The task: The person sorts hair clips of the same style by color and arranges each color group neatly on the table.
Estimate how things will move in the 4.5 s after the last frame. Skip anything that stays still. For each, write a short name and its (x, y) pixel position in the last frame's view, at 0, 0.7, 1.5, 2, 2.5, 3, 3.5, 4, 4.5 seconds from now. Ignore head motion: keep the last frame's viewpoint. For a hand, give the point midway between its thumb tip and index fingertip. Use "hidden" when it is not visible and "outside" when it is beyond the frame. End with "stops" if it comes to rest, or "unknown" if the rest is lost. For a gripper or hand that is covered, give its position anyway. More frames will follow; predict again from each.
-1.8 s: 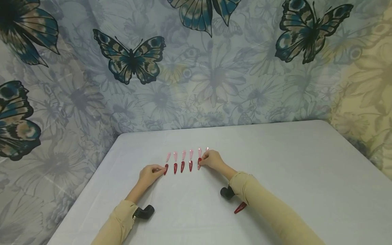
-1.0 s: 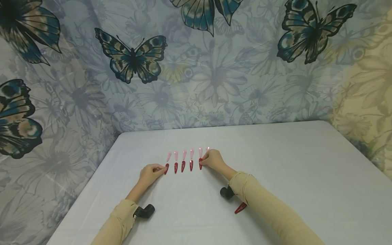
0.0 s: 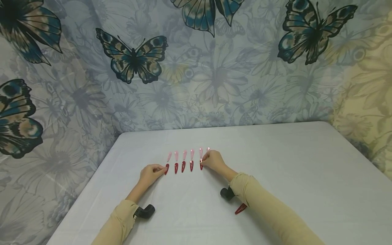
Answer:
right hand: (207, 163) (207, 162) (207, 162) (207, 162) (207, 162) (208, 162) (212, 159) (219, 159) (229, 162)

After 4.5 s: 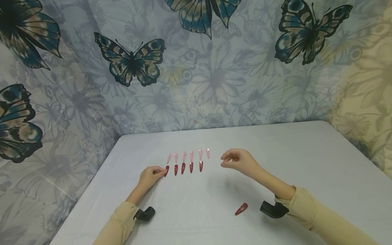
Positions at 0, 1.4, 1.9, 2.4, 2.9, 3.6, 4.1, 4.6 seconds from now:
red snap hair clip: (242, 209) (242, 209) (241, 209) (241, 209) (243, 204) (235, 192) (227, 182) (222, 175)
right hand: (227, 163) (250, 204) (249, 209) (251, 210) (248, 201) (242, 189) (234, 180) (226, 172)

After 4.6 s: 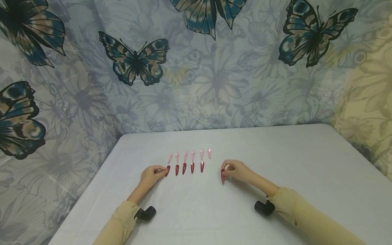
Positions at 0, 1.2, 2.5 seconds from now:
red snap hair clip: (223, 176) (211, 166) (210, 166)
right hand: (228, 174) (216, 164) (215, 163)

